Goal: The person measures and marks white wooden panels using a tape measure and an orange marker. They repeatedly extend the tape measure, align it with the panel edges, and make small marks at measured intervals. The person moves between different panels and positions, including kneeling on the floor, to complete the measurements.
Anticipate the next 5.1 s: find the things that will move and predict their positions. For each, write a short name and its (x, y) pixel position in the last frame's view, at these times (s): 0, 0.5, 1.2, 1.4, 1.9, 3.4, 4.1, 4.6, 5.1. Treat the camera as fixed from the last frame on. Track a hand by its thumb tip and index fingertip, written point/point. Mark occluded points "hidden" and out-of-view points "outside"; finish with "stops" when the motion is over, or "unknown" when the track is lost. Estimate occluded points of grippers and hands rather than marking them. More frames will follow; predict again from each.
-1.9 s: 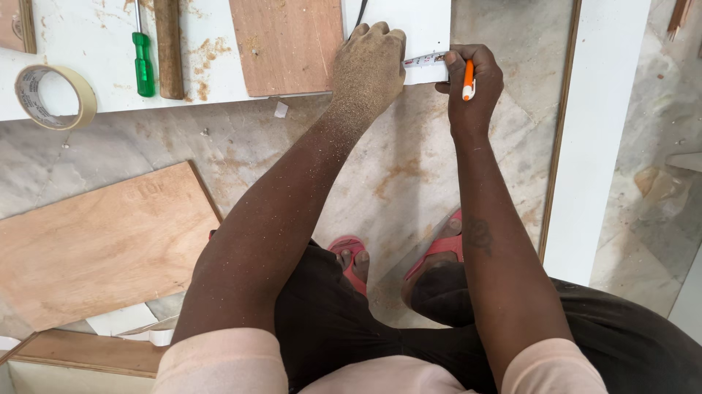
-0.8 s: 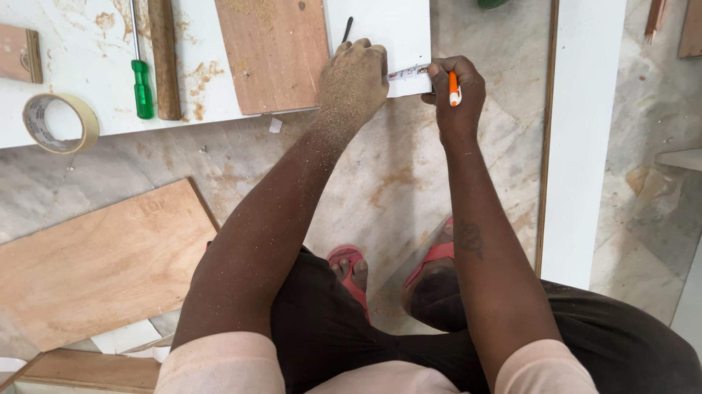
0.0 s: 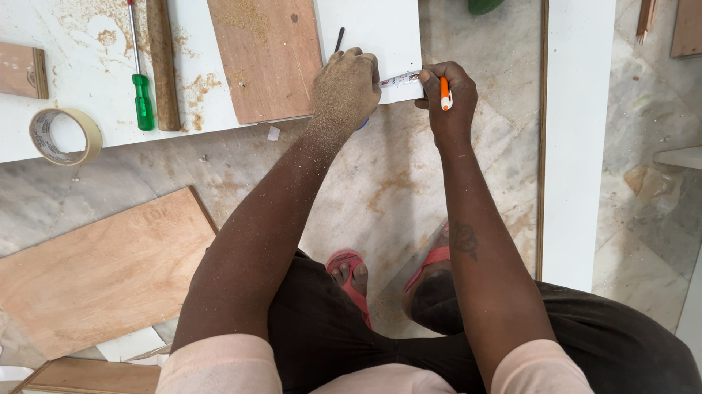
blue tape measure: (393, 80) (393, 80) (393, 80) (393, 80) (392, 80) (391, 82) (398, 63) (469, 37) outside
orange and white marker pen: (445, 93) (444, 94) (443, 92) (444, 93) (443, 93) (452, 90) (463, 76) outside hidden
left hand: (372, 85)/(368, 80) (373, 85)/(368, 80) (374, 85)/(368, 79) (375, 84)/(369, 79) (374, 85)/(368, 81) (374, 87)/(368, 83) (389, 67)/(382, 71) (477, 30)/(473, 46) (513, 142)/(446, 202)
right hand: (423, 69)/(422, 75) (423, 69)/(422, 77) (425, 69)/(421, 74) (425, 67)/(421, 75) (425, 69)/(420, 75) (424, 81)/(416, 84) (438, 52)/(436, 53) outside unknown

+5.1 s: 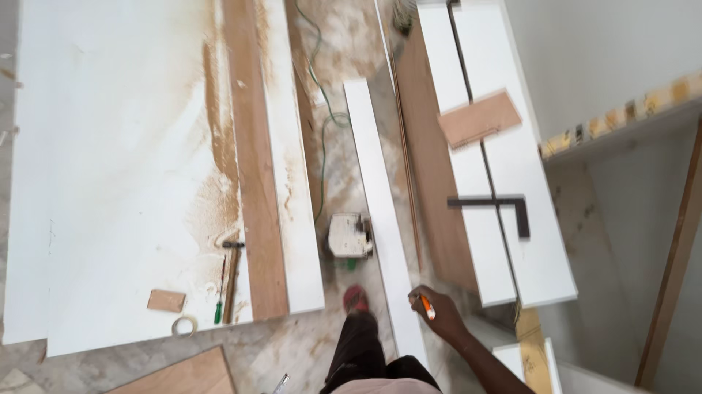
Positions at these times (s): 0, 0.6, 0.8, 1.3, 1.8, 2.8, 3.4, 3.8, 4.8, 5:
blue tape measure: (280, 384) (343, 155) (339, 86) outside outside outside stops
orange and white marker pen: (427, 306) (452, 147) (465, 82) outside outside outside outside outside outside outside
left hand: (288, 346)/(287, 351) (341, 155)/(335, 161) (337, 84)/(332, 92) outside outside outside stops
right hand: (413, 300)/(415, 300) (441, 148)/(440, 149) (453, 82)/(450, 88) outside outside outside outside outside outside outside

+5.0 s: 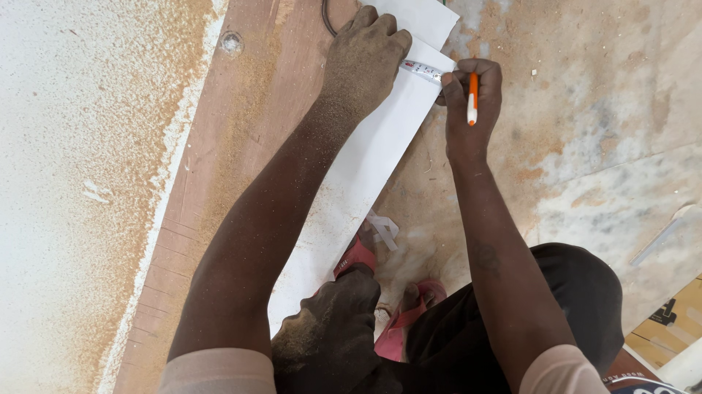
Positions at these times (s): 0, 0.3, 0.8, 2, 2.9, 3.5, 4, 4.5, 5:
right hand: (448, 77)/(462, 67) (447, 74)/(464, 61) (438, 92)/(441, 85) (440, 82)/(444, 84) (441, 80)/(445, 82) (437, 82)/(441, 82) stops

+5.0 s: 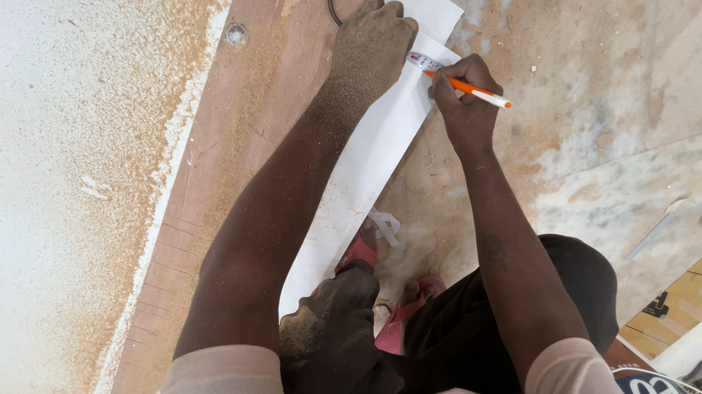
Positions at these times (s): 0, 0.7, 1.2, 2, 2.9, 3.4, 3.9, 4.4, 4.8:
orange and white marker pen: (468, 89) (467, 90) (468, 89) (467, 89) (500, 89) (476, 94) (472, 97) stops
right hand: (439, 76)/(444, 79) (438, 76)/(444, 80) (438, 77)/(443, 81) (438, 77)/(442, 81) (471, 72)/(473, 70) (449, 71)/(456, 73) stops

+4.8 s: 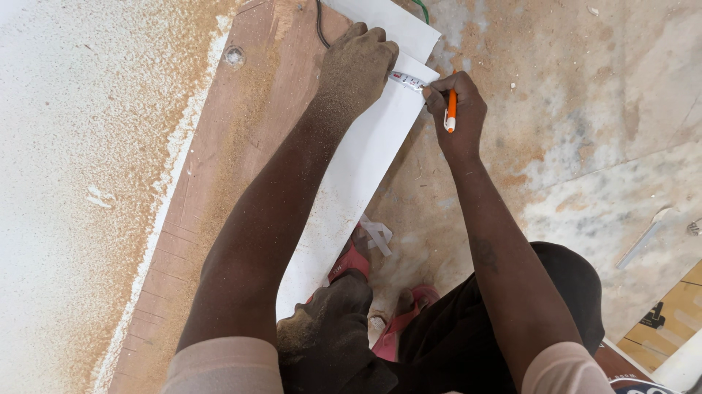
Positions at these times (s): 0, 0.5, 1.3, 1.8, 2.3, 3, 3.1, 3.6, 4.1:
orange and white marker pen: (451, 111) (451, 110) (452, 109) (454, 108) (455, 107) (452, 108) (452, 108) (451, 107) (463, 100)
right hand: (427, 88)/(434, 92) (428, 88)/(435, 92) (429, 89)/(436, 92) (428, 87)/(436, 91) (429, 87)/(437, 91) (428, 88)/(439, 90) (428, 88)/(438, 90) (429, 88)/(438, 91) (439, 85)/(433, 76)

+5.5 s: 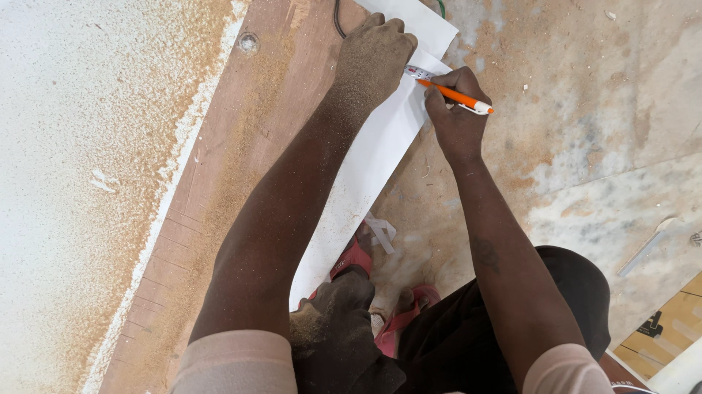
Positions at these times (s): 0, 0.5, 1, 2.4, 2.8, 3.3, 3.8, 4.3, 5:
orange and white marker pen: (456, 96) (455, 97) (456, 97) (489, 97) (471, 105) (484, 103) (456, 99) stops
right hand: (431, 90)/(435, 87) (431, 91)/(434, 89) (432, 90)/(435, 88) (463, 81)/(464, 79) (443, 88)/(454, 79) (459, 84)/(454, 76) (431, 91)/(433, 87) stops

